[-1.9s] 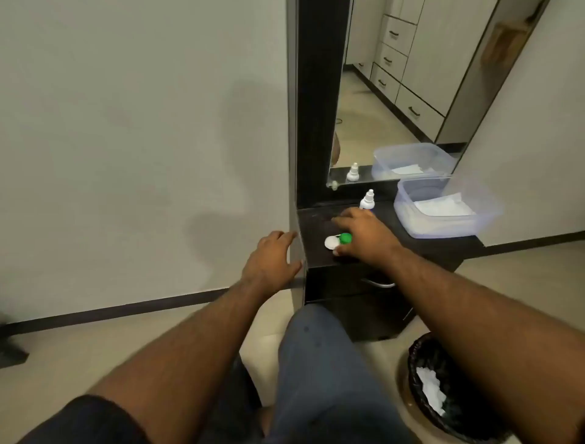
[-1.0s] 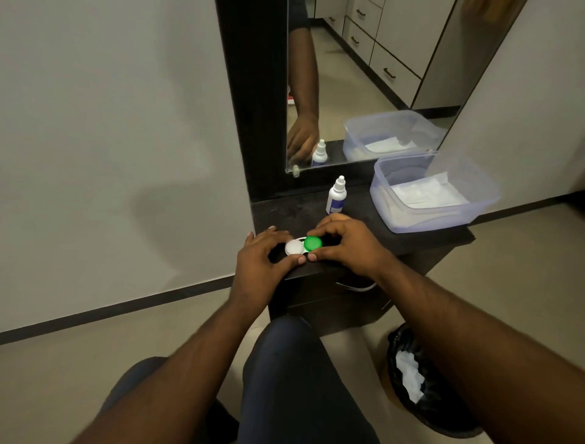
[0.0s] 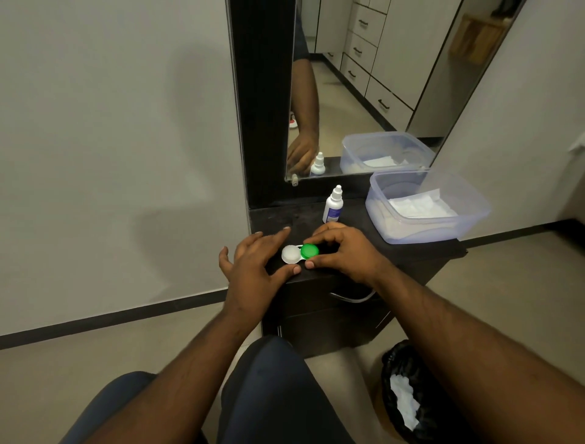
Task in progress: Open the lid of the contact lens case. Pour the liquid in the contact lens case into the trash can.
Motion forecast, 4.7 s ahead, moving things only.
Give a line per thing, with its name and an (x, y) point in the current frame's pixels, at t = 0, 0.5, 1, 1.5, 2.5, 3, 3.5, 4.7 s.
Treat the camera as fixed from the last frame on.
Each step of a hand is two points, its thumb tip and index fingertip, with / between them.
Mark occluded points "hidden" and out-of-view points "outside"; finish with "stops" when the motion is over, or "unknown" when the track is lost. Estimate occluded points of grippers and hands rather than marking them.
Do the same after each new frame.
white contact lens case: (300, 254) (300, 255) (300, 256) (300, 258) (299, 259) (300, 258) (299, 259) (478, 299)
clear round lid: (291, 254) (277, 228) (280, 234) stops
green round lid: (309, 251) (310, 251) (310, 254) (309, 255) (309, 256) (309, 255) (303, 229) (308, 232)
left hand: (296, 265)/(285, 230) (273, 213)/(272, 218) (282, 233)/(270, 221) (300, 260)/(290, 242) (299, 263)/(288, 248) (299, 262)/(290, 247) (299, 263)/(291, 246) (440, 295)/(436, 251)
right hand: (307, 264)/(303, 242) (306, 266)/(302, 243) (306, 268)/(302, 244) (308, 268)/(302, 246) (317, 268)/(298, 232) (315, 264)/(298, 247) (310, 219)/(304, 211) (483, 314)/(481, 286)

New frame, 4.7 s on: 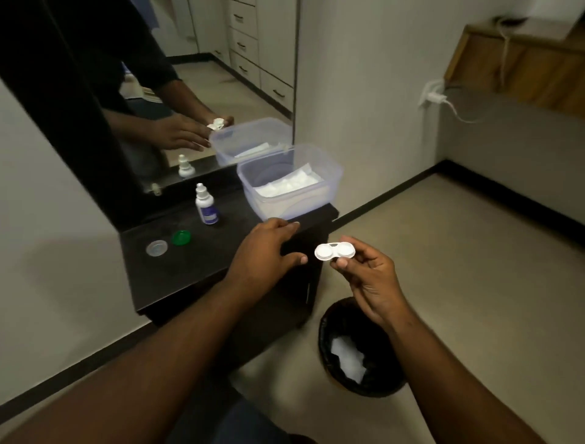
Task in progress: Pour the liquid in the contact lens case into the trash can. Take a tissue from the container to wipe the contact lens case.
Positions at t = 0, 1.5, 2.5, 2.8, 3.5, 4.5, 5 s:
white contact lens case: (335, 251) (367, 302) (224, 240) stops
left hand: (309, 258)/(300, 220) (312, 241)/(323, 220) (214, 234)/(218, 238) stops
right hand: (337, 263)/(340, 239) (370, 303)/(361, 298) (251, 218)/(248, 199) (287, 170)/(286, 169) (282, 179)/(283, 176) (290, 170)/(289, 164) (293, 168)/(290, 165)

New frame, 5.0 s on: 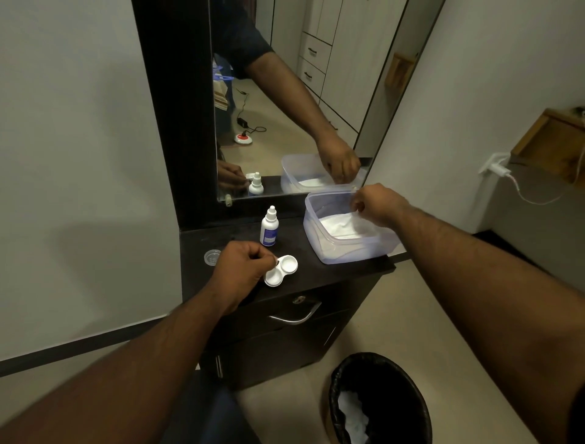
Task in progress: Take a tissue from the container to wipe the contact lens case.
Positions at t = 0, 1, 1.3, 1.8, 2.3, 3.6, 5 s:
white contact lens case: (281, 271) (281, 269) (280, 267) (270, 270) (241, 270) (245, 278) (243, 278)
white tissue: (346, 225) (338, 223) (347, 218) (349, 192) (288, 286) (252, 295) (246, 304)
left hand: (273, 261)/(274, 266) (272, 260)/(273, 265) (269, 259)/(273, 264) (263, 260)/(267, 264) (233, 261)/(240, 263) (238, 270)/(244, 265) (241, 273)/(239, 269)
right hand: (358, 211)/(354, 207) (337, 231)/(324, 219) (348, 222)/(345, 212) (358, 169)/(361, 167) (276, 271)/(284, 258) (254, 289)/(241, 280) (250, 293)/(231, 284)

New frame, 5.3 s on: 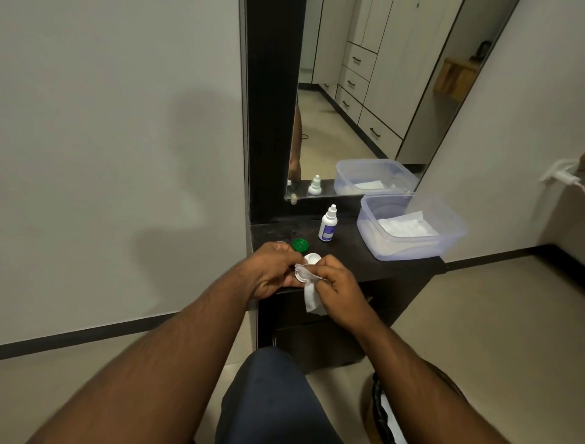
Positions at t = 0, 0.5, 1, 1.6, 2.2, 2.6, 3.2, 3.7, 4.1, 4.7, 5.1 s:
white tissue: (313, 289) (312, 292) (311, 291) (317, 293) (319, 282) (308, 276) (319, 309) (339, 298) (325, 279) (318, 294) (311, 311)
right hand: (310, 273)/(296, 268) (316, 279)/(298, 267) (315, 278)/(299, 270) (319, 278)/(301, 270) (322, 282)/(306, 269) (317, 286)/(309, 277) (324, 288)/(311, 277) (324, 271)/(318, 279) (322, 264)/(321, 246) (311, 286)/(299, 270) (310, 283)/(303, 273)

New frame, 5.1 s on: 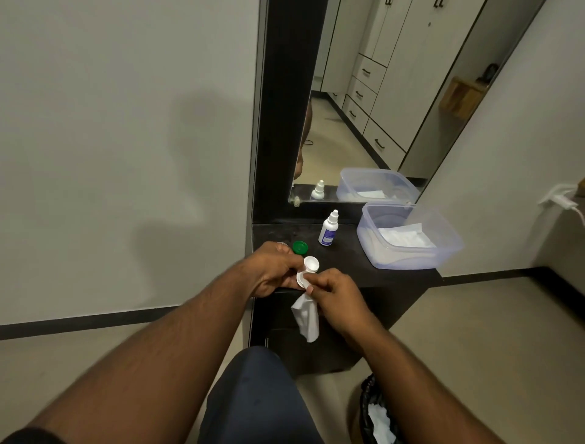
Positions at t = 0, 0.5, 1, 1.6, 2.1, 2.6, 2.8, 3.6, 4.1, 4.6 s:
white tissue: (306, 313) (323, 307) (317, 302) (314, 298) (332, 283) (335, 294) (328, 297) (326, 317) (321, 305) (309, 292)
right hand: (307, 285)/(301, 275) (317, 283)/(298, 270) (321, 287)/(302, 275) (311, 284)/(298, 278) (328, 265)/(315, 256) (337, 287)/(318, 268) (319, 282)/(311, 264) (317, 279)/(313, 270) (320, 273)/(308, 265) (330, 274)/(324, 259)

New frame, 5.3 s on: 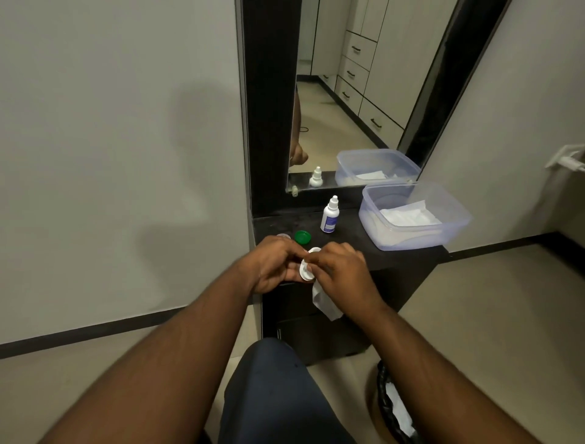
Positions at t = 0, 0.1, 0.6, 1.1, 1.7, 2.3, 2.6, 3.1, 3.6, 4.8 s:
white tissue: (324, 298) (327, 299) (330, 295) (331, 292) (317, 294) (317, 307) (316, 296) (319, 308) (335, 293) (306, 313)
left hand: (307, 258)/(310, 255) (308, 259)/(310, 254) (310, 256)/(312, 256) (310, 256)/(312, 255) (310, 260)/(312, 260) (311, 265)/(309, 238) (310, 264)/(317, 249) stops
right hand: (309, 264)/(302, 257) (317, 268)/(310, 259) (316, 275)/(303, 268) (320, 266)/(312, 259) (319, 262)/(319, 261) (326, 263)/(324, 267) (325, 263)/(321, 265) (321, 279)/(320, 281) (329, 286)/(325, 279) (302, 263)/(304, 261)

